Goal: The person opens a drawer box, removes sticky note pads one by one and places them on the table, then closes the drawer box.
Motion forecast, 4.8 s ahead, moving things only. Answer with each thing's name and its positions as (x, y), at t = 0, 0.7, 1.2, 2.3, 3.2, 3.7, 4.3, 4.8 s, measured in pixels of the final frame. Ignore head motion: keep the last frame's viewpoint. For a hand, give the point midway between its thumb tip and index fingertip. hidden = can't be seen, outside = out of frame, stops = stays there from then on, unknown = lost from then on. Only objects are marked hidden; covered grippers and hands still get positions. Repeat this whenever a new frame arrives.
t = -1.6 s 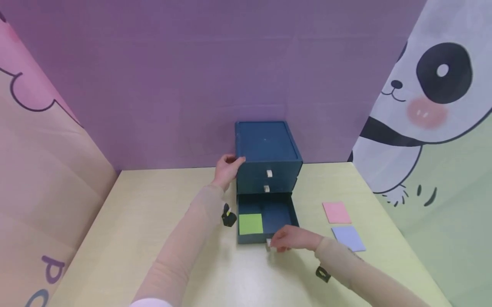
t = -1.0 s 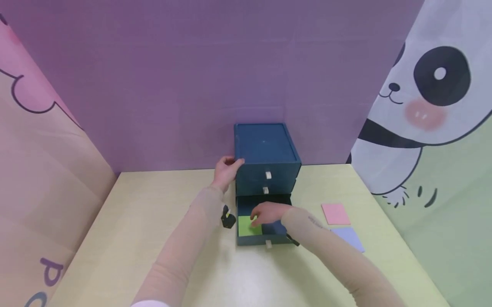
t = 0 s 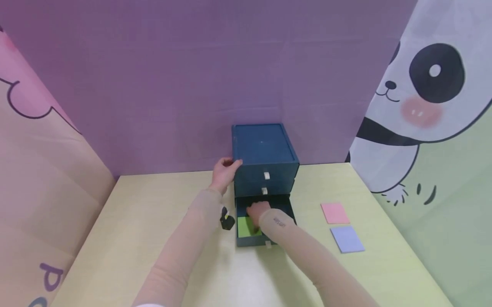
green sticky note pad: (248, 227) (248, 226) (248, 226) (251, 221) (259, 217) (274, 216) (309, 208) (338, 220)
right hand: (254, 224) (253, 222) (257, 226) (259, 215) (271, 208) (285, 208) (316, 201) (346, 215)

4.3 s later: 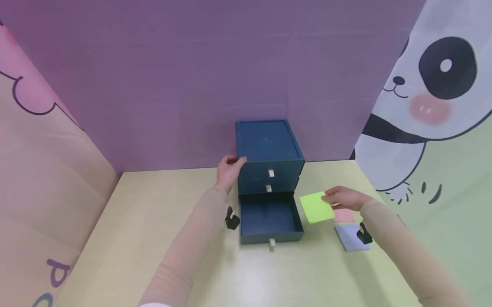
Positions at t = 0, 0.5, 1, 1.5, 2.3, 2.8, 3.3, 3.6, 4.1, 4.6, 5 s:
green sticky note pad: (317, 207) (346, 219) (359, 249) (370, 270) (373, 274) stops
right hand: (323, 199) (353, 213) (364, 239) (378, 258) (377, 263) (366, 244) (338, 221) (315, 212) (290, 223) (277, 249) (277, 257)

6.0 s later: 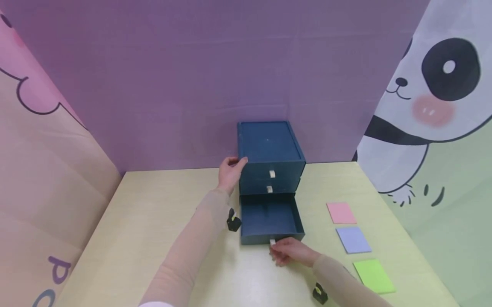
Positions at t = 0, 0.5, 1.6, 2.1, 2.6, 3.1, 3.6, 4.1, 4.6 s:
dark blue drawer with white pull tab: (271, 223) (271, 222) (271, 220) (270, 217) (270, 216) (270, 213) (271, 212) (270, 210) (268, 208)
right hand: (272, 251) (271, 250) (271, 246) (271, 242) (271, 239) (271, 235) (270, 230) (269, 228) (267, 223)

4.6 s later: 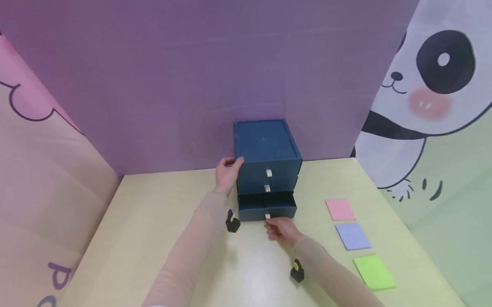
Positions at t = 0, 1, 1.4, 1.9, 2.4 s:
dark blue drawer with white pull tab: (267, 207) (267, 204) (267, 202) (266, 200) (265, 197)
right hand: (266, 223) (266, 213) (266, 211) (266, 208) (265, 205)

